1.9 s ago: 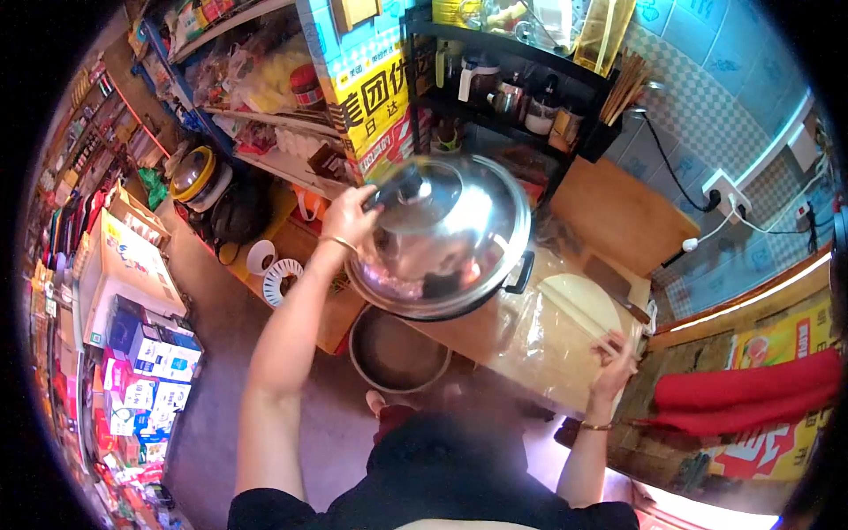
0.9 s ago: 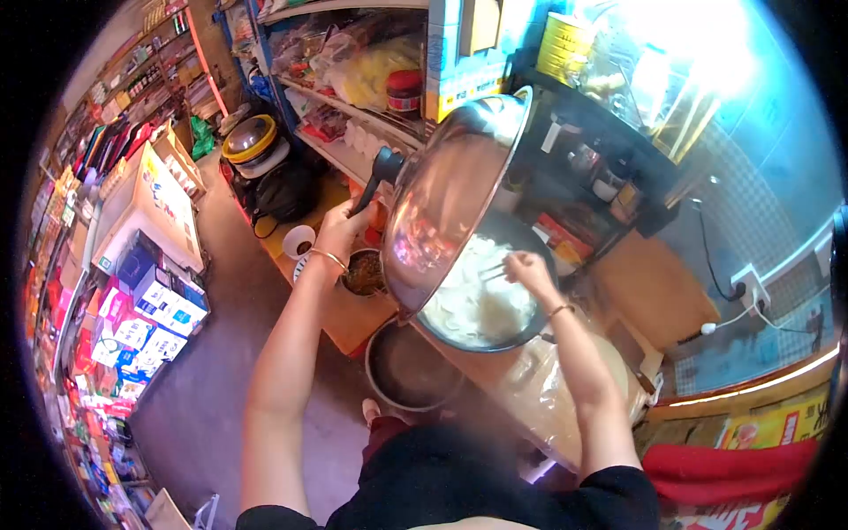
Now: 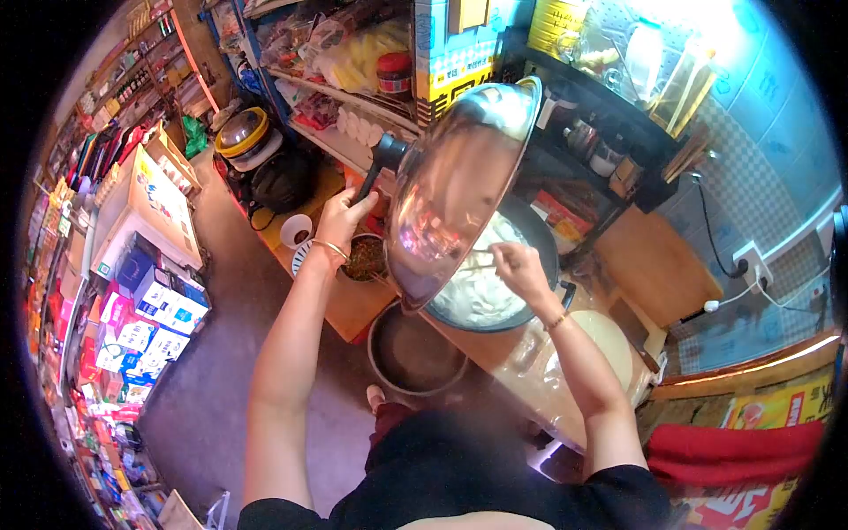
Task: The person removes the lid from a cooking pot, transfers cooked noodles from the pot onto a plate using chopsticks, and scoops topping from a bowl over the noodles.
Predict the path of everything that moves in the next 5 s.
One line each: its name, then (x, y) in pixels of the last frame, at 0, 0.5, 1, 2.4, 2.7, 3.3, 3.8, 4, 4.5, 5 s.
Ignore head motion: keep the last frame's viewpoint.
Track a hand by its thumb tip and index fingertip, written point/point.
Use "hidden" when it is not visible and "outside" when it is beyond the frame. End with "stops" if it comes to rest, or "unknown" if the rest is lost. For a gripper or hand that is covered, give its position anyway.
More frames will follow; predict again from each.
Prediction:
steel pot lid with black handle: (457, 192) (471, 204) (487, 226) (485, 257) stops
pair of wooden chopsticks: (482, 258) (480, 322) hidden (575, 350) (531, 365) (457, 358) (455, 356) stops
left hand: (375, 193)/(377, 194) (386, 197)/(389, 192) (411, 209)/(407, 195) (475, 242)/(464, 218) (463, 244)/(465, 215) (472, 249)/(463, 220) stops
right hand: (493, 253)/(490, 251) (501, 322)/(501, 317) (537, 273)/(537, 269) (624, 368)/(612, 364) (580, 364)/(565, 365) (468, 363)/(467, 356) (468, 364)/(467, 358) (470, 365)/(469, 357) (466, 372)/(466, 366) (471, 368)/(466, 363)

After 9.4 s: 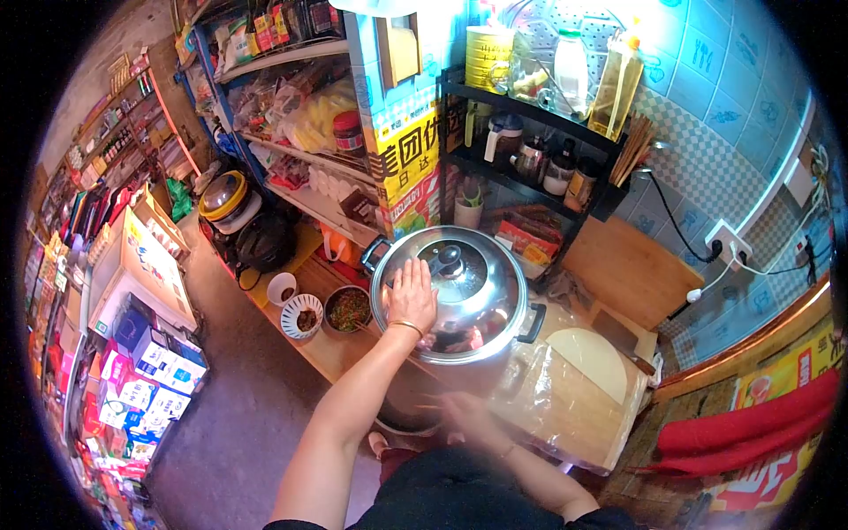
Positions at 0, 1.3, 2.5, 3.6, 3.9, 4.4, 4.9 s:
pair of wooden chopsticks: (433, 400) (434, 402) hidden hidden (379, 397) (405, 410) (547, 488)
white bowl with blue stripes: (302, 315) (302, 315) (302, 315) (299, 314) (310, 323) (322, 371) (494, 400)
right hand: (445, 401)/(442, 398) (445, 401)/(442, 399) (445, 401)/(440, 399) (377, 391)/(377, 392) (372, 396)/(373, 397) (410, 422)/(412, 422) (552, 498)/(551, 495)

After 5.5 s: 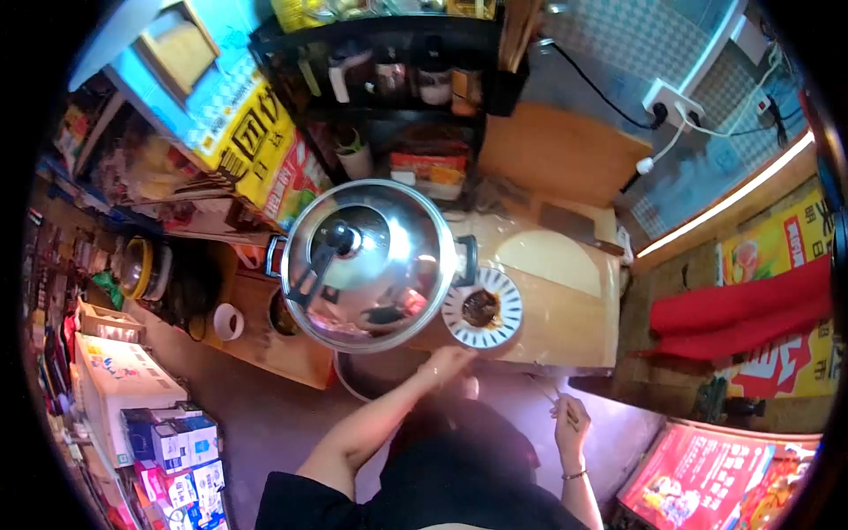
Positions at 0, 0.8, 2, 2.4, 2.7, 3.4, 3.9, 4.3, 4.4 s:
pair of wooden chopsticks: (551, 394) (399, 386) (401, 404) stops
left hand: (469, 350)/(468, 350) (330, 269)/(315, 248) stops
right hand: (562, 401)/(559, 397) (411, 387)/(408, 379) (409, 409)/(408, 401) stops

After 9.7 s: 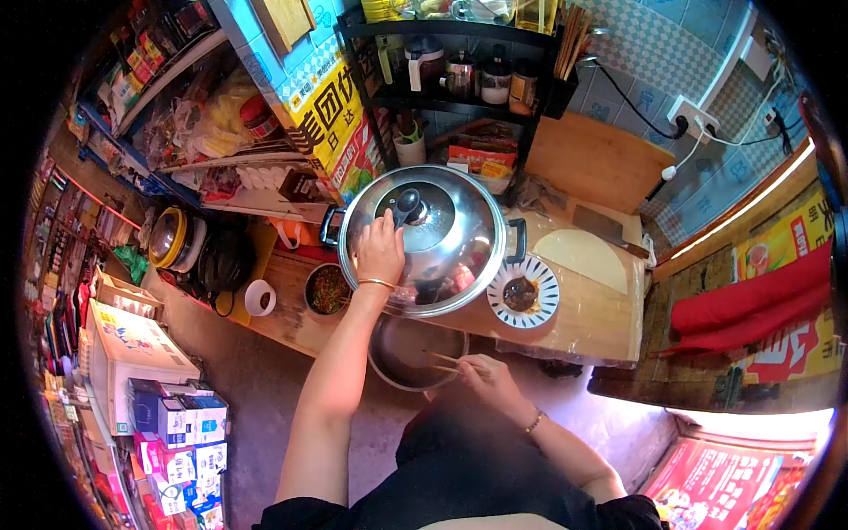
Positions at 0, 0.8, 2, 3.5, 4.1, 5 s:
steel pot lid with black handle: (423, 240) (423, 240) (429, 235) (312, 376) (323, 363) (319, 367)
pair of wooden chopsticks: (453, 363) (453, 363) (476, 365) (400, 211) (397, 278) (428, 237)
left hand: (400, 231)/(388, 210) (400, 231)/(388, 211) (390, 231)/(376, 212) (297, 428)/(276, 422) (306, 410)/(285, 403) (306, 415)/(284, 409)
right hand: (464, 368)/(462, 361) (463, 368)/(462, 362) (495, 362)/(487, 361) (405, 188)/(404, 201) (412, 278)/(413, 276) (430, 217)/(426, 232)

